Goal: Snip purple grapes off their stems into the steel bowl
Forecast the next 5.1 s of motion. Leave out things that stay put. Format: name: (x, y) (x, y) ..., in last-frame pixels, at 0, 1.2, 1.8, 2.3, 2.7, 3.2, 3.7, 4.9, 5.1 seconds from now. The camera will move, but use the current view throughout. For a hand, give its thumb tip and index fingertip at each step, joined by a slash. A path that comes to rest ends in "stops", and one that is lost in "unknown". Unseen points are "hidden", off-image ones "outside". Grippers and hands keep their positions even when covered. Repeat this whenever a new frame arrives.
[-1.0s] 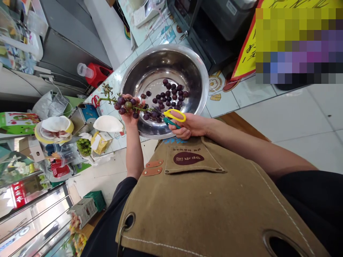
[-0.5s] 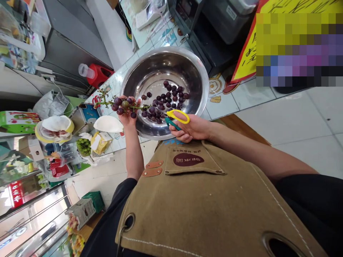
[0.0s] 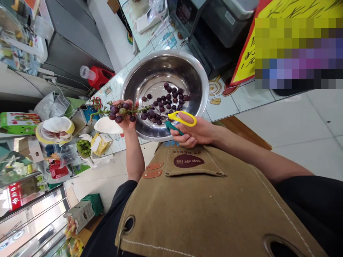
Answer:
purple grape bunch with green stem: (121, 111) (127, 107) (135, 104) (138, 106) (129, 104) (141, 109) (147, 108) (141, 93) (147, 94)
yellow and teal scissors: (175, 120) (171, 115) (168, 111) (166, 113) (166, 113) (165, 109) (167, 113) (174, 123) (174, 121)
left hand: (115, 105)/(125, 101) (124, 106)/(124, 101) (128, 102)/(130, 99) (131, 103)/(134, 101) (126, 101)/(128, 96) (137, 101)/(143, 96) (146, 101)/(153, 97) (140, 94)/(138, 89) (144, 94)/(141, 88)
right hand: (176, 112)/(179, 133) (175, 115)/(172, 129) (171, 103)/(170, 124) (163, 110)/(171, 120) (168, 105)/(168, 129) (165, 100)/(165, 123) (161, 113)/(165, 119) (171, 133)/(190, 127) (170, 132)/(190, 126)

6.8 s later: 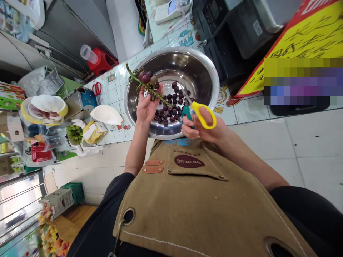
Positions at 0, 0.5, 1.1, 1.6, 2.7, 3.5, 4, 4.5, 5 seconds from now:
purple grape bunch with green stem: (148, 84) (147, 84) (148, 86) (150, 88) (147, 89) (153, 90) stops
yellow and teal scissors: (193, 109) (181, 120) (173, 117) (172, 115) (181, 111) (174, 111) (174, 111) (174, 109) (171, 110)
left hand: (148, 91)/(146, 80) (152, 91)/(146, 78) (155, 90)/(140, 79) (161, 94)/(144, 86) (149, 94)/(146, 86) (147, 92)/(157, 85) (148, 93)/(159, 87) (157, 92)/(161, 90) (155, 92)/(159, 93)
right hand: (194, 107)/(192, 124) (184, 117)/(183, 134) (170, 112)/(174, 131) (166, 113)/(174, 124) (169, 124)/(177, 118) (179, 105)/(177, 127) (173, 105)/(178, 125) (171, 105)/(177, 121) (169, 107)/(175, 123)

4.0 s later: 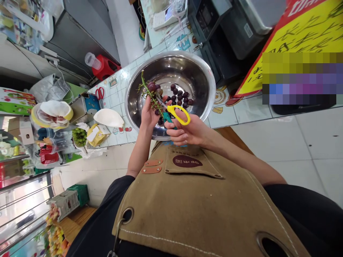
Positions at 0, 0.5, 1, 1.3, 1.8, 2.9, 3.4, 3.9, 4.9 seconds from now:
purple grape bunch with green stem: (152, 92) (155, 92) (153, 92) (150, 94) (146, 93) (144, 93) (146, 94) (151, 94) (152, 95)
yellow and teal scissors: (170, 112) (170, 111) (168, 111) (169, 115) (169, 120) (176, 127) (185, 116) (184, 115) (179, 115)
left hand: (147, 96)/(156, 90) (154, 95)/(159, 93) (153, 95)/(157, 96) (150, 96)/(153, 95) (157, 100)/(149, 90) (144, 100)/(147, 105) (140, 100)/(147, 94) (144, 101)/(152, 96) (147, 100)/(155, 97)
right hand: (169, 107)/(174, 126) (168, 107)/(174, 122) (165, 109)/(172, 124) (168, 113)/(166, 127) (166, 122)/(165, 131) (178, 127)/(176, 136) (195, 108)/(186, 127) (192, 110)/(183, 126) (182, 110)/(180, 123)

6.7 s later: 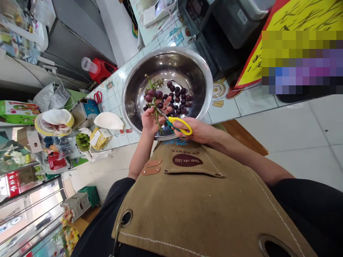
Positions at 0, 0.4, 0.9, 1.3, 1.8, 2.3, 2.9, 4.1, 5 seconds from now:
purple grape bunch with green stem: (153, 99) (157, 100) (160, 101) (166, 104) (158, 104) (158, 104) (160, 106) (152, 104) (155, 103)
yellow and teal scissors: (173, 122) (185, 123) (183, 122) (182, 125) (183, 126) (181, 124) (183, 125) (187, 118) (189, 115)
left hand: (154, 105)/(160, 98) (161, 108)/(159, 99) (160, 113)/(162, 100) (163, 118)/(165, 107) (162, 116)/(156, 108) (161, 117)/(156, 108) (160, 120)/(155, 111) (156, 116)/(152, 106) (156, 117)/(152, 107)
right hand: (170, 122)/(178, 131) (178, 128)/(187, 128) (181, 127)/(188, 125) (176, 129)/(188, 130) (177, 134)/(188, 136) (174, 131)/(186, 130) (178, 132)/(192, 129) (182, 126)/(193, 122) (186, 121)/(199, 120)

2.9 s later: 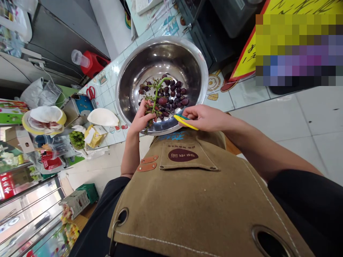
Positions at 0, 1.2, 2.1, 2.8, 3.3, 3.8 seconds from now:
purple grape bunch with green stem: (155, 100) (147, 98) (150, 97) (153, 99) (144, 95) (141, 90)
yellow and teal scissors: (178, 119) (182, 112) (184, 109) (179, 112) (187, 112) hidden
left hand: (156, 115)/(150, 105) (151, 110)/(147, 100) (151, 111)/(147, 102) (149, 116)/(150, 104) (146, 111)/(143, 102) (151, 108)/(144, 98)
right hand: (173, 126)/(188, 123) (177, 120)/(188, 115) (182, 115)/(194, 113) (177, 119)/(191, 118) (182, 119)/(199, 119) unknown

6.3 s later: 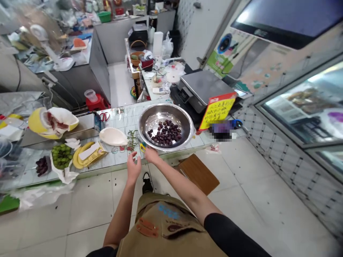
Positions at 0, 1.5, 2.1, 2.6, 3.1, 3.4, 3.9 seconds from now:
smartphone in a white case: hidden outside outside (308, 52) (260, 33) (239, 28) (215, 25)
left hand: (138, 156)/(137, 152) outside (329, 100)/(307, 106) (271, 78)/(260, 85) (241, 52)/(236, 58) (222, 52)/(219, 57) (183, 51)/(183, 52)
right hand: (140, 153)/(142, 150) outside outside (311, 45)/(298, 52) (264, 34)/(255, 36) (240, 25)/(234, 31) (215, 21)/(212, 30)

